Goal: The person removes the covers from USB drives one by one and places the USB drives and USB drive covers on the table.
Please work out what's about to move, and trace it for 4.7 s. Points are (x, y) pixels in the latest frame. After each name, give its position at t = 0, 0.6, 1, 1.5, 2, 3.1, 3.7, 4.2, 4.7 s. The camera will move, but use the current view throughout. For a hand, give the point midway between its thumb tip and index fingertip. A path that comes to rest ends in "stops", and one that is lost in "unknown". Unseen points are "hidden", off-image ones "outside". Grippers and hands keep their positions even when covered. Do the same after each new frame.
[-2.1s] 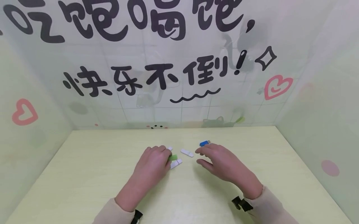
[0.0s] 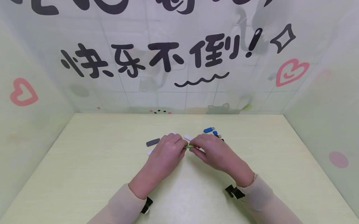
green USB cover: (191, 147) (190, 148) (190, 148) hidden hidden hidden hidden (201, 140) (209, 138)
right hand: (185, 149) (184, 150) (185, 151) (186, 151) (186, 151) (187, 150) (190, 148) (195, 144) (204, 142)

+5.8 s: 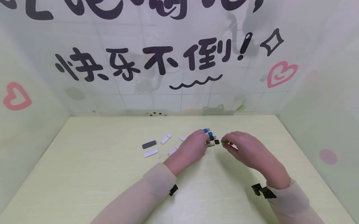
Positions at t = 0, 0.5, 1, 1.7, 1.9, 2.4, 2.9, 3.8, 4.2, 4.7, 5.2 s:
green USB drive: (210, 145) (218, 146) stops
right hand: (218, 146) (222, 146) (223, 147) (222, 149) (221, 150) (219, 150) (217, 151) (217, 151) (214, 147) (208, 148) (209, 149)

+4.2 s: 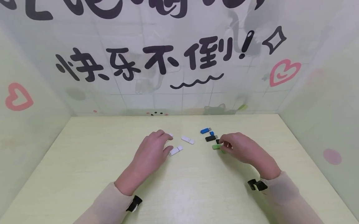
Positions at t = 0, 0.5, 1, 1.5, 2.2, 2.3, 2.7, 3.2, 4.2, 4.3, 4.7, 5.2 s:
white USB drive: (186, 139) (186, 139) (186, 139) (190, 141) (187, 141) (186, 140) (184, 138) (181, 141) (185, 149) stops
white USB cover: (192, 142) (192, 142) (192, 142) (194, 142) (192, 142) (191, 140) (189, 137) (186, 140) (190, 148) stops
left hand: (167, 144) (176, 138) (182, 136) (181, 140) (180, 140) (179, 139) (177, 138) (174, 141) (177, 150) stops
right hand: (215, 147) (209, 148) (211, 149) (211, 150) (210, 151) (209, 150) (204, 148) (196, 145) (186, 149) stops

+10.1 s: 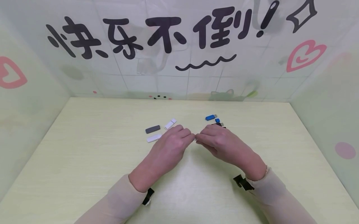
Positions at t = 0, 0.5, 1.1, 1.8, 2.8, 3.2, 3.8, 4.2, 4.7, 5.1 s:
white USB drive: hidden hidden hidden hidden (194, 137) (193, 137) (191, 135) (191, 133) (191, 129) (193, 124)
white USB cover: hidden hidden hidden hidden hidden (199, 137) (201, 137) (205, 137) (209, 139) hidden
left hand: (185, 139) (185, 138) (185, 139) (184, 138) (183, 138) (182, 136) (183, 135) (184, 134) (184, 129) (185, 126)
right hand: (193, 143) (193, 143) (193, 142) (192, 140) (194, 141) (195, 139) (197, 140) (202, 140) (205, 141) (207, 142)

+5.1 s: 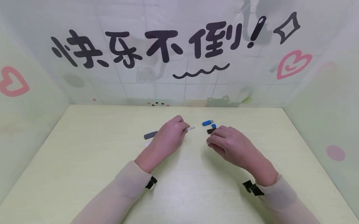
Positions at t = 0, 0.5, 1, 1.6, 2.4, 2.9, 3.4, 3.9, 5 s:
left hand: (183, 130) (185, 127) (187, 124) (188, 124) (186, 125) (187, 120) (184, 120) (179, 133) (173, 150)
right hand: (204, 145) (208, 147) (210, 148) (211, 148) (210, 148) (209, 146) (206, 140) (202, 132) (195, 129)

